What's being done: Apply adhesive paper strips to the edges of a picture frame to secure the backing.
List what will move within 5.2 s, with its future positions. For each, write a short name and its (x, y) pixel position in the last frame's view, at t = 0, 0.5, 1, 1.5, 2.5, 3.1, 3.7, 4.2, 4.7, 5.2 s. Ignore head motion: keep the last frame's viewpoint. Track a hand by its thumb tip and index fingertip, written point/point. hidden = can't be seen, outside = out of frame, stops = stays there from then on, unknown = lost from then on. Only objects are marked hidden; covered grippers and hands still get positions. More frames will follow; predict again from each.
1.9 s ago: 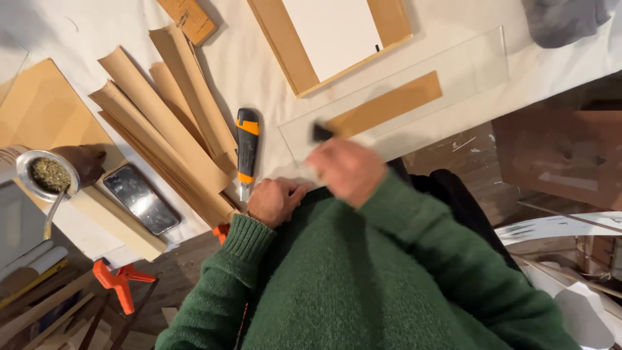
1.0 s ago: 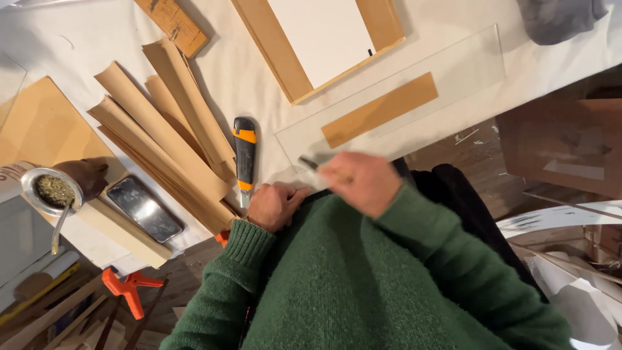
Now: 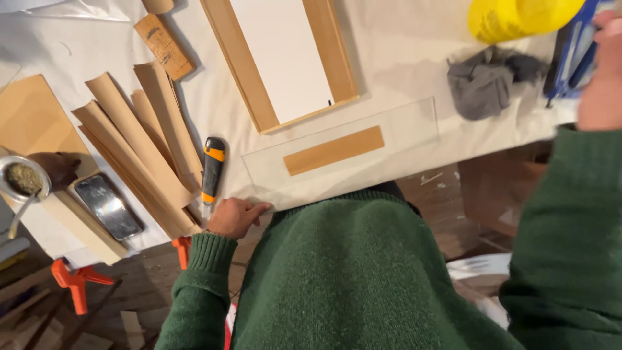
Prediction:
black foam brush with wooden handle: (418, 89) outside outside outside outside outside hidden hidden hidden hidden
brown adhesive paper strip: (333, 151) (333, 151) (333, 151) (331, 159) (297, 137) (300, 117) stops
left hand: (267, 207)/(254, 224) (271, 205)/(267, 219) (280, 207)/(273, 221) (272, 210)/(266, 217) (269, 177)/(266, 170) (243, 140)/(213, 126) (249, 137)/(228, 126) (251, 142)/(243, 131) (250, 142)/(244, 128) (252, 147)/(243, 129)
right hand: (609, 56)/(599, 49) (474, 84)/(472, 79) (391, 143)/(387, 137) (387, 152)/(377, 143) (330, 100)/(333, 92) (354, 97)/(358, 94) (355, 98)/(359, 96) (352, 99)/(357, 96) stops

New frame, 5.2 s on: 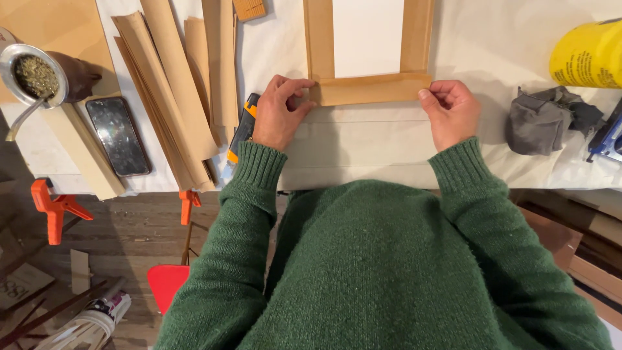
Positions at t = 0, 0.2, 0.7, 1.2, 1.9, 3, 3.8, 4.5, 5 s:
brown adhesive paper strip: (371, 89) (371, 88) (369, 90) (365, 90) (361, 89) (362, 86) (364, 67) stops
grey cloth rag: (545, 120) (545, 120) (545, 120) (545, 120) (545, 120) (545, 120) (545, 120) (545, 120) (521, 104)
left hand: (312, 107)/(311, 85) (310, 102)/(311, 84) (309, 102)/(309, 84) (320, 116)/(314, 88) (325, 146)/(288, 109) (391, 148)/(385, 104) (390, 148)/(386, 106) (426, 187)/(399, 183) (369, 137)/(350, 156)
right hand: (423, 93)/(429, 91) (421, 94)/(429, 92) (420, 93)/(428, 93) (416, 92)/(424, 92) (413, 91)/(419, 91) (412, 90)/(420, 89) (413, 99)/(425, 84) (387, 121)/(404, 68) (488, 129)/(526, 95)

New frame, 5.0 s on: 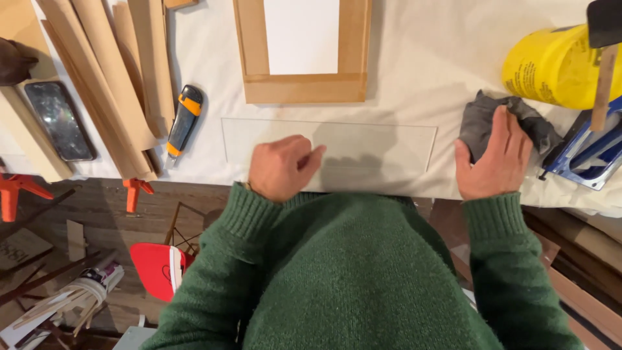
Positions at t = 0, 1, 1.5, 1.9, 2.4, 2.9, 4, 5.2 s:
grey cloth rag: (496, 122) (321, 161) (357, 66) (277, 65) (242, 66) (236, 62) (354, 64) (375, 64)
left hand: (320, 149)/(297, 169) (280, 185)/(285, 179) outside/(246, 24) outside/(242, 13) outside/(238, 9) outside/(236, 16) outside/(234, 6) outside/(235, 10)
right hand: (460, 143)/(504, 111) (324, 158)/(340, 132) (343, 65)/(368, 62) (322, 52)/(342, 50) (243, 72)/(250, 58) (240, 74)/(247, 60) (334, 73)/(340, 63) (366, 64)/(383, 67)

